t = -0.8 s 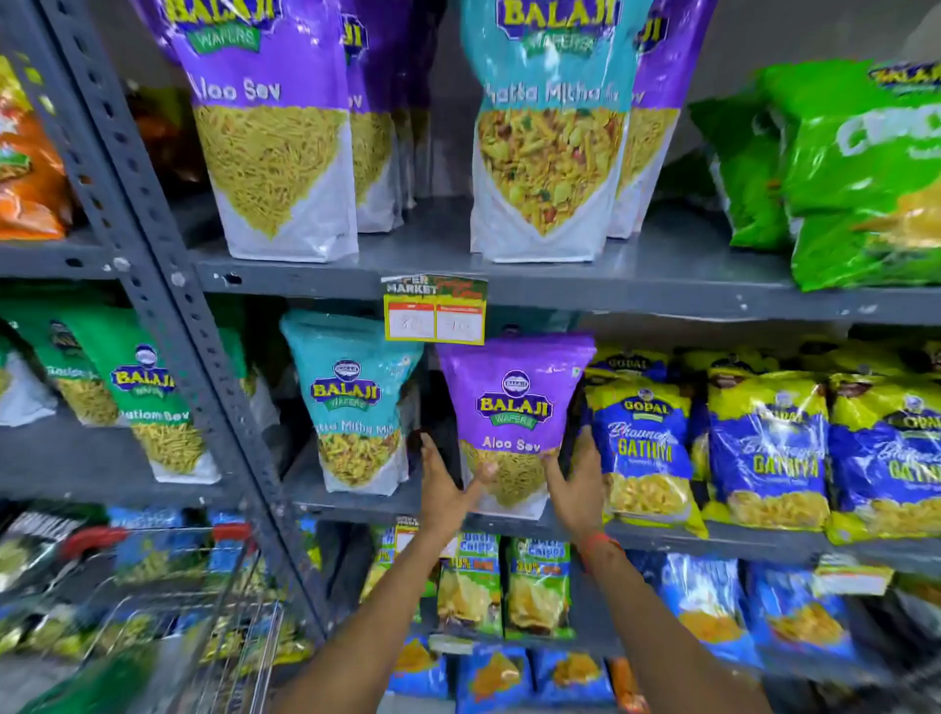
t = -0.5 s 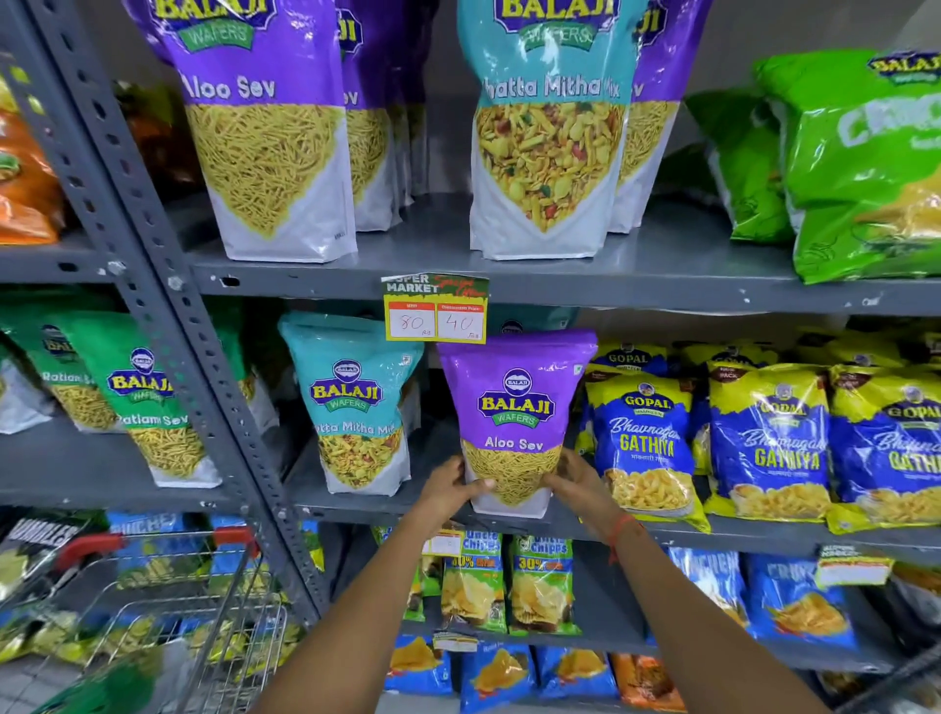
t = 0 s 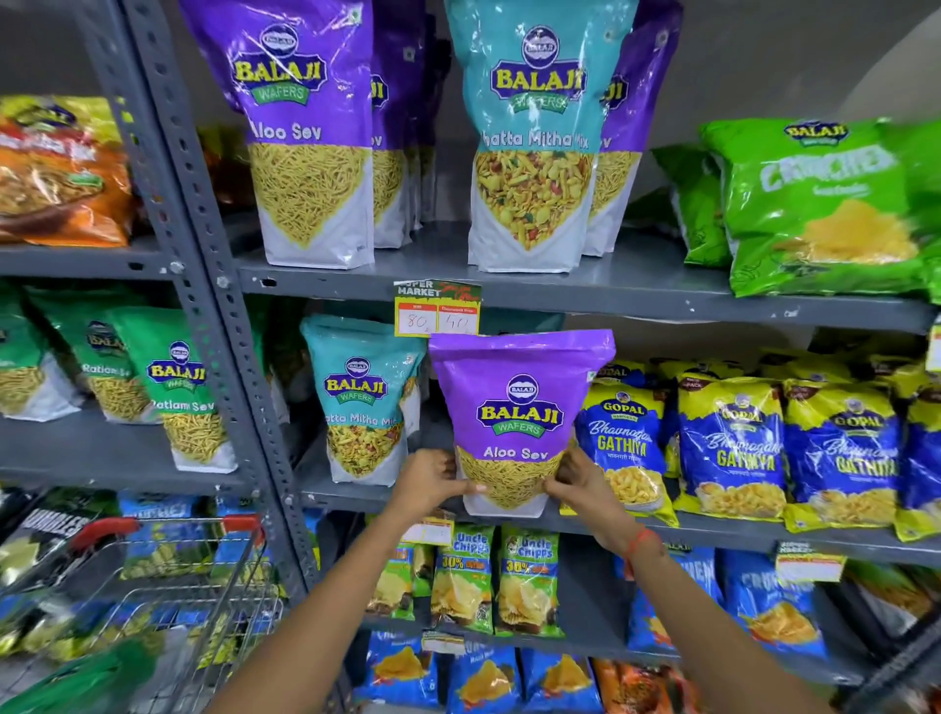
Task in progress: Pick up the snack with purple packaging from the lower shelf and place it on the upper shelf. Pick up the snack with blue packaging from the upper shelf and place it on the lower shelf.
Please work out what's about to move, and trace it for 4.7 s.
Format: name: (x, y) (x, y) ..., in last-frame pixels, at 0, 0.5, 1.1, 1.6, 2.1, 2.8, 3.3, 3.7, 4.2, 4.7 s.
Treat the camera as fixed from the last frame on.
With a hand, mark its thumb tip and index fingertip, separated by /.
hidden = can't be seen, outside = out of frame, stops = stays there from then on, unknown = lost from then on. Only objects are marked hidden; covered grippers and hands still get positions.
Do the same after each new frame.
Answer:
purple Balaji Aloo Sev pouch: (518, 423) (550, 295) (665, 146) (676, 147) (679, 140) stops
teal-blue Balaji Khatta Mitha Mix pouch: (535, 133) (535, 133) (535, 133) (535, 133) (535, 133) (503, 132) (472, 134) (492, 180) (497, 366) (501, 423)
left hand: (490, 495)/(473, 480) (503, 398)/(501, 369) (627, 221)/(602, 233) (646, 215)/(606, 241) (553, 178)/(465, 135) (511, 201)/(475, 215) (479, 221)/(450, 216) (465, 297)/(457, 271) (484, 437)/(469, 393) (491, 478)/(472, 447)
right hand: (539, 485)/(539, 449) (583, 388)/(591, 348) (694, 224)/(718, 192) (698, 225)/(725, 185) (598, 198)/(615, 160) (543, 209)/(543, 188) (524, 204)/(547, 190) (526, 270)/(520, 262) (517, 431)/(522, 396) (516, 470)/(523, 440)

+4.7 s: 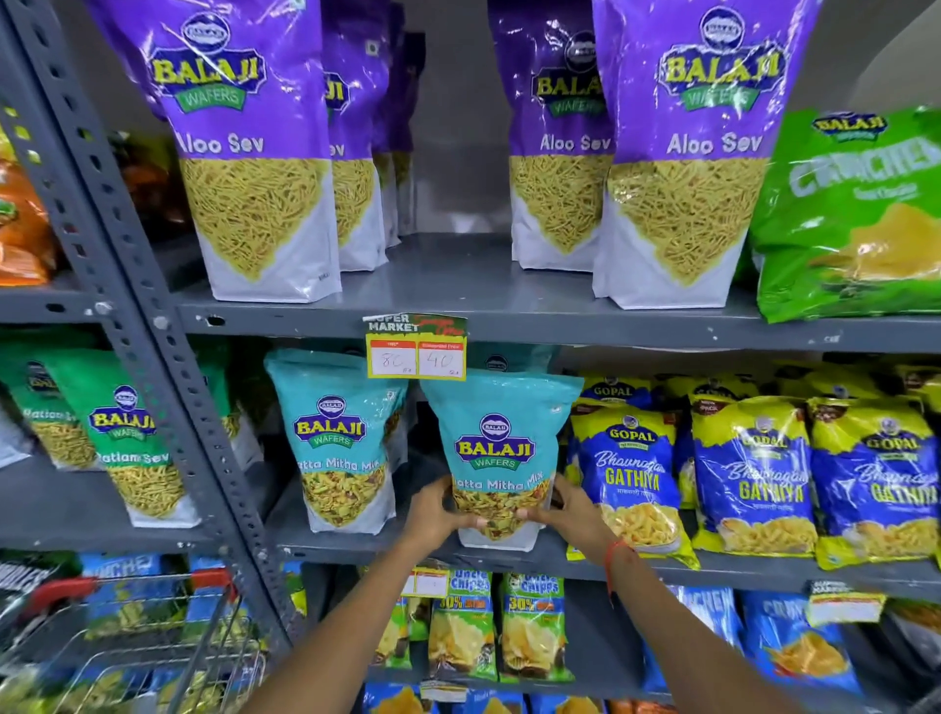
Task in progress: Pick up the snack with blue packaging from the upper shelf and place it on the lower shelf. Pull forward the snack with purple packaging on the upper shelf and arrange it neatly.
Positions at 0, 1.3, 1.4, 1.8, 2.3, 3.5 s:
purple Balaji Aloo Sev pouch: (697, 144) (697, 144) (697, 144) (696, 143) (659, 148) (587, 148)
left hand: (488, 526)/(466, 488) (546, 363)/(519, 376) (568, 297)/(549, 313) (641, 240)/(575, 188) (595, 268)/(588, 264) (526, 267)/(518, 249)
right hand: (516, 517)/(523, 478) (601, 287)/(598, 286) (638, 238)/(636, 231) (695, 212)/(756, 182) (660, 224)/(711, 203) (593, 261)/(641, 217)

